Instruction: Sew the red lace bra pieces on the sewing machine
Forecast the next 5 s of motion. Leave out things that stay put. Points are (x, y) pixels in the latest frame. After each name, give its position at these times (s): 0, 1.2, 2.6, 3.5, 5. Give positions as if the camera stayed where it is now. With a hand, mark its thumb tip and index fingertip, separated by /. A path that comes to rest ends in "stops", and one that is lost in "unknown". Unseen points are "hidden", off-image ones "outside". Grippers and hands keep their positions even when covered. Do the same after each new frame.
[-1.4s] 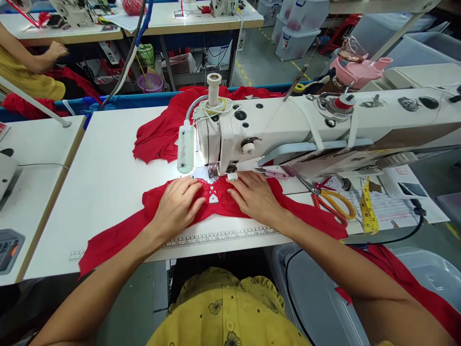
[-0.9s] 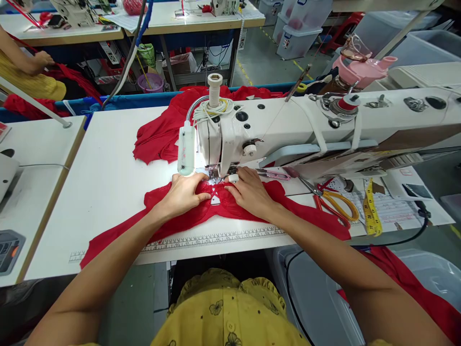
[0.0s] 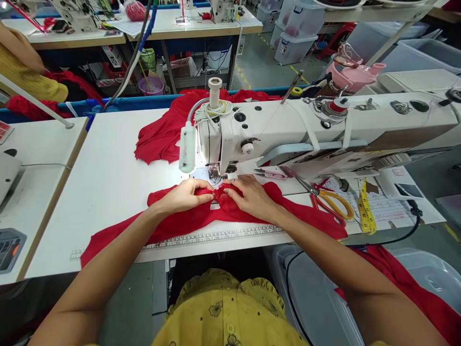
right hand: (226, 188)/(224, 188) (225, 188)/(223, 190) (219, 199)/(217, 190) (216, 203)/(219, 189) (216, 204)/(219, 189)

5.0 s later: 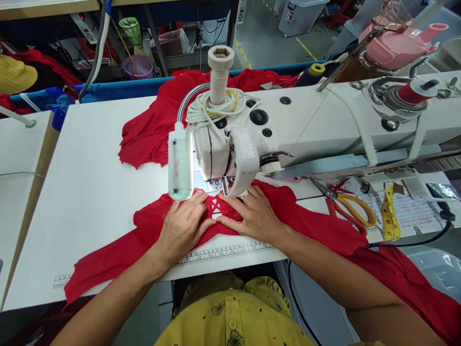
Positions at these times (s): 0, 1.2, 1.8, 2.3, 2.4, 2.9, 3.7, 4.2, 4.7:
red lace bra piece: (216, 212) (187, 283) (183, 274) (21, 222) (86, 214) (139, 194) (145, 183) stops
left hand: (213, 218)/(207, 211) (171, 244)/(181, 251) (182, 251)/(187, 253) (94, 217)/(103, 212) (152, 222)/(161, 218) (190, 216)/(202, 212) (202, 194)/(208, 193) (203, 191)/(209, 190) (199, 195)/(211, 187)
right hand: (219, 216)/(221, 197) (204, 260)/(195, 255) (205, 252)/(201, 248) (120, 191)/(104, 191) (164, 200)/(151, 201) (217, 208)/(201, 208) (233, 197)/(211, 189) (233, 195)/(211, 185) (234, 195)/(225, 198)

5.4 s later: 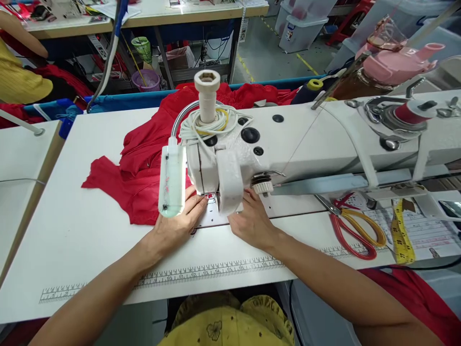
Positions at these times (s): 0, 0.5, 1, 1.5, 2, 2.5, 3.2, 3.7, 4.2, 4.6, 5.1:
red lace bra piece: (138, 190) (135, 191) (135, 191) (133, 192) (133, 195) (112, 215) (208, 260) (217, 235) (211, 234) (212, 228) (210, 228)
left hand: (193, 206)/(206, 197) (195, 205)/(206, 197) (193, 200)/(204, 195) (190, 199)/(203, 193) (197, 203)/(202, 195) (165, 234)/(172, 232) (145, 243)/(151, 218) (212, 270)/(219, 242) (208, 254)/(209, 227) (207, 246)/(209, 222) (211, 247)/(209, 220)
right hand: (235, 206)/(234, 219) (235, 206)/(233, 219) (228, 206)/(233, 218) (238, 195)/(230, 202) (228, 201)/(228, 210) (196, 244)/(196, 238) (272, 243)/(271, 228) (233, 247)/(227, 238) (216, 230)/(213, 225) (215, 223)/(211, 211) (216, 225)/(211, 215)

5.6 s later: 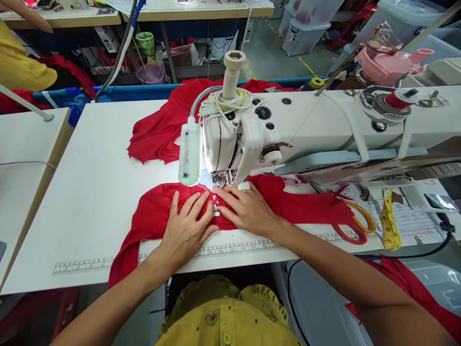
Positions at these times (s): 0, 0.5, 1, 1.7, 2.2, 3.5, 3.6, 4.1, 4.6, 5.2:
red lace bra piece: (217, 209) (215, 209) (214, 207) (213, 207) (213, 208) (214, 206) (214, 209) (222, 227) (194, 261) (183, 268)
left hand: (216, 223)/(213, 205) (215, 221)/(213, 202) (205, 214)/(206, 197) (212, 218)/(203, 193) (212, 219)/(203, 193) (210, 220)/(203, 194) (207, 217)/(204, 193) (215, 219)/(209, 221) (182, 236)/(183, 248) (178, 253)/(172, 263)
right hand: (220, 206)/(215, 190) (220, 212)/(217, 202) (219, 214)/(218, 192) (219, 217)/(220, 192) (219, 217)/(221, 191) (234, 188)/(232, 182) (235, 193)/(231, 190) (246, 218)/(242, 212) (212, 241)/(194, 235) (206, 254)/(185, 251)

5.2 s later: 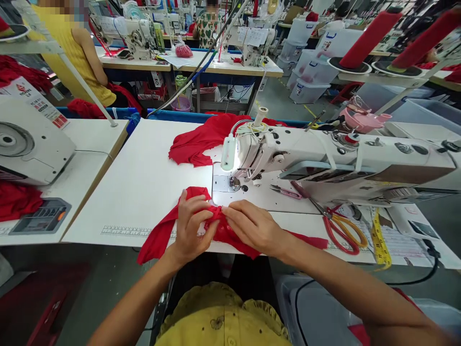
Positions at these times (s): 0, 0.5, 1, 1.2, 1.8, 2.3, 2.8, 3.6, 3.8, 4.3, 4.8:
red lace bra piece: (216, 225) (215, 224) (148, 174) (175, 176) (189, 179) (190, 173) (192, 170) stops
right hand: (232, 218)/(221, 211) (235, 221)/(226, 218) (173, 156)/(161, 155) (208, 183)/(203, 187) (237, 203)/(225, 201) (248, 201)/(230, 193) (249, 198)/(236, 194) (249, 200)/(237, 198) (249, 200)/(240, 203) stops

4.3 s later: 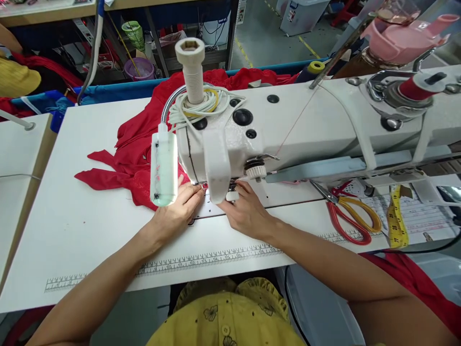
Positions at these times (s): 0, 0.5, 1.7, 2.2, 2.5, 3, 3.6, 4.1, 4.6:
red lace bra piece: (137, 183) (135, 182) (134, 185) (126, 246) outside (207, 226) (210, 228) (210, 220) (208, 217)
left hand: (192, 198)/(206, 190) (193, 194)/(204, 187) (197, 191)/(202, 187) (170, 287)/(183, 281) outside/(132, 304) (210, 252)/(210, 226) (198, 269)/(210, 240) (208, 238)/(210, 216) (201, 226)/(203, 209)
right hand: (232, 203)/(217, 205) (232, 202)/(220, 206) (222, 192)/(221, 197) (172, 257)/(174, 248) (256, 327)/(265, 317) (246, 250)/(242, 233) (315, 216)/(304, 206) (216, 221)/(210, 210) (217, 220)/(212, 207)

